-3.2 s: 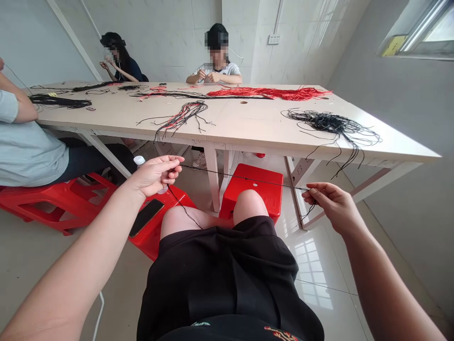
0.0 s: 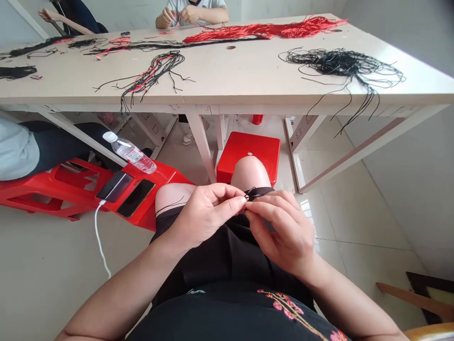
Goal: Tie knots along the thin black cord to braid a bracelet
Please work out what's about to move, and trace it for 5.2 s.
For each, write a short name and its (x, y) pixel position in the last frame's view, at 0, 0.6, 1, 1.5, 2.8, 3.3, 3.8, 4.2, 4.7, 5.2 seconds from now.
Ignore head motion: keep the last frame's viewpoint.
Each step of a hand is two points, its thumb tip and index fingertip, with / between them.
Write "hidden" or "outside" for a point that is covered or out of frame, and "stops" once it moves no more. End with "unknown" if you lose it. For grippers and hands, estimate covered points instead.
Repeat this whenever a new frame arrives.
thin black braided cord: (247, 198) (245, 200) (247, 206) (245, 204) (243, 205) (245, 208) (245, 213) stops
left hand: (248, 198)/(249, 204) (244, 206)/(245, 211) (246, 211)/(246, 218) (240, 209)/(243, 215) (239, 208)/(237, 204) (239, 210)/(247, 213) (239, 215)/(246, 223) (232, 219)/(237, 229) (233, 218)/(237, 230) (235, 221)/(244, 223)
right hand: (253, 213)/(246, 207) (251, 209)/(242, 205) (252, 209)/(249, 216) (249, 207)/(246, 214) (251, 208)/(247, 214) (250, 213)/(250, 220) (250, 220)/(256, 229) (248, 228)/(254, 233) (247, 228)/(252, 234) (246, 224)/(253, 231)

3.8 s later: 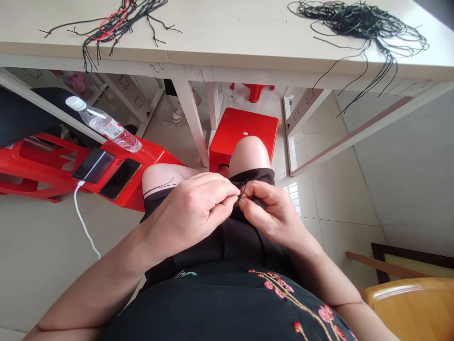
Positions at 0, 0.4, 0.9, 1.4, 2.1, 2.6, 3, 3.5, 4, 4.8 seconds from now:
thin black braided cord: (240, 195) (239, 198) (240, 198) (241, 197) (240, 188) (239, 191) (239, 193) (238, 191) (239, 190) (247, 189)
left hand: (232, 198)/(241, 206) (225, 202)/(230, 212) (225, 200)/(229, 213) (228, 204)/(238, 206) (237, 191)/(239, 189) (235, 190)/(229, 184) (238, 197)/(231, 188) (236, 194)/(225, 181) stops
right hand: (244, 203)/(250, 212) (242, 211)/(248, 216) (241, 211)/(246, 217) (239, 206)/(247, 214) (246, 190)/(243, 197) (247, 193)/(242, 196) (248, 193)/(245, 202) (245, 193)/(241, 201) (245, 195)/(243, 198) (265, 182)/(260, 184)

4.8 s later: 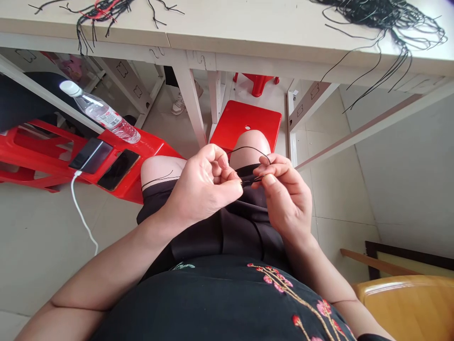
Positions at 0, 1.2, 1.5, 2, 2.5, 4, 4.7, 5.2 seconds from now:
thin black braided cord: (248, 183) (267, 181) (255, 170) (243, 176) (229, 170) (222, 173) (214, 172) (219, 169)
left hand: (237, 184)/(224, 172) (268, 197)/(268, 196) (241, 175)/(244, 189) (233, 172)/(238, 185) (222, 170)/(230, 182) (159, 151)/(179, 150) (131, 138)/(155, 147) (149, 153)/(159, 147)
right hand: (267, 177)/(261, 178) (358, 141)/(351, 170) (380, 149)/(382, 170) (252, 182)/(247, 179) (232, 188)/(228, 168) (282, 166)/(284, 175) (285, 169)/(294, 179) (288, 171)/(292, 169)

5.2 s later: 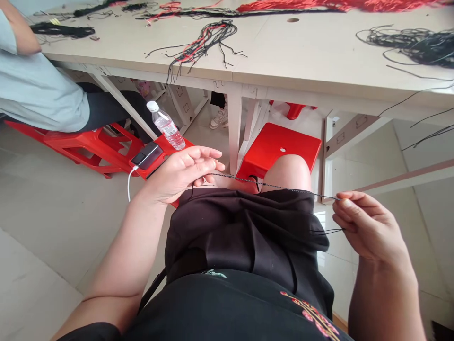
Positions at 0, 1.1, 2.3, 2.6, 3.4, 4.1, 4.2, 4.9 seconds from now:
thin black braided cord: (266, 185) (270, 189) (274, 193) (277, 188) (259, 189) (278, 209) (277, 207) (279, 197)
left hand: (217, 162)/(220, 158) (236, 182)/(242, 180) (244, 175)/(242, 176) (233, 166)/(231, 167) (251, 178)/(248, 178) (278, 208)/(282, 209) (275, 203)/(275, 208) (279, 192)/(277, 197)
right hand: (339, 201)/(342, 199) (323, 199)/(325, 191) (310, 213)/(309, 218) (346, 210)/(335, 210) (268, 208)/(266, 205) (281, 208)/(282, 203) (283, 211)/(282, 202) (284, 214)/(280, 205)

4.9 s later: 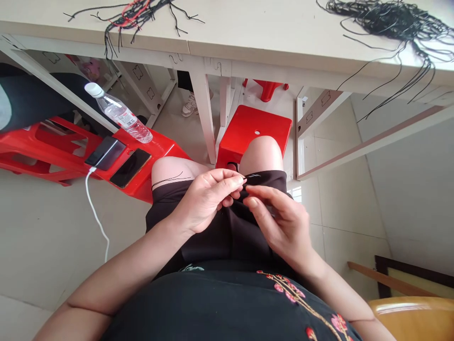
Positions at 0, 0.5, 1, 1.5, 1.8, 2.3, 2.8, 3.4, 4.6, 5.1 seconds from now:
thin black braided cord: (245, 184) (250, 190) (246, 188) (248, 187) (247, 184) (231, 170) (240, 179) (242, 184) (239, 192) (246, 185)
left hand: (244, 179)/(244, 184) (257, 199)/(250, 202) (248, 192)/(246, 194) (243, 190)/(243, 196) (244, 181)/(243, 190) (211, 158)/(209, 164) (240, 167)/(238, 175) (243, 187)/(235, 177) (239, 184)/(228, 171) (240, 181)/(233, 166)
right hand: (252, 201)/(247, 192) (254, 189)/(251, 195) (250, 194)/(247, 197) (250, 196)/(255, 203) (262, 187)/(266, 193) (323, 178)/(322, 181) (241, 189)/(242, 187) (250, 186)/(247, 180) (241, 207)/(243, 215) (247, 198)/(247, 206)

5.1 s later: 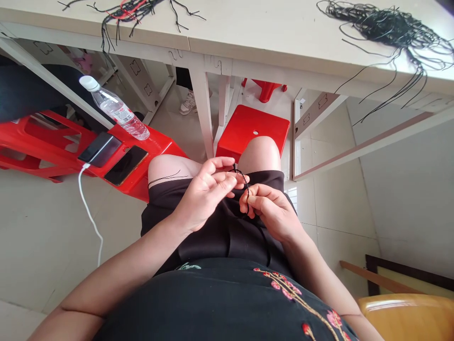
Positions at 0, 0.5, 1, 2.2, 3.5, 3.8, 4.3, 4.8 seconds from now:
thin black braided cord: (245, 184) (242, 182) (245, 186) (244, 187) (245, 184) (250, 184) (254, 189) (251, 171)
left hand: (240, 179)/(232, 165) (245, 189)/(238, 166) (242, 187)/(234, 169) (243, 182)/(233, 163) (241, 185)/(229, 175) (248, 184)/(239, 176) (255, 189)/(246, 180) (241, 178)/(234, 174)
right hand: (246, 197)/(246, 205) (244, 196)/(246, 201) (251, 193)/(251, 202) (249, 192)/(243, 204) (253, 186)/(259, 191) (256, 183)/(266, 179) (258, 188)/(266, 184) (364, 176)/(386, 175)

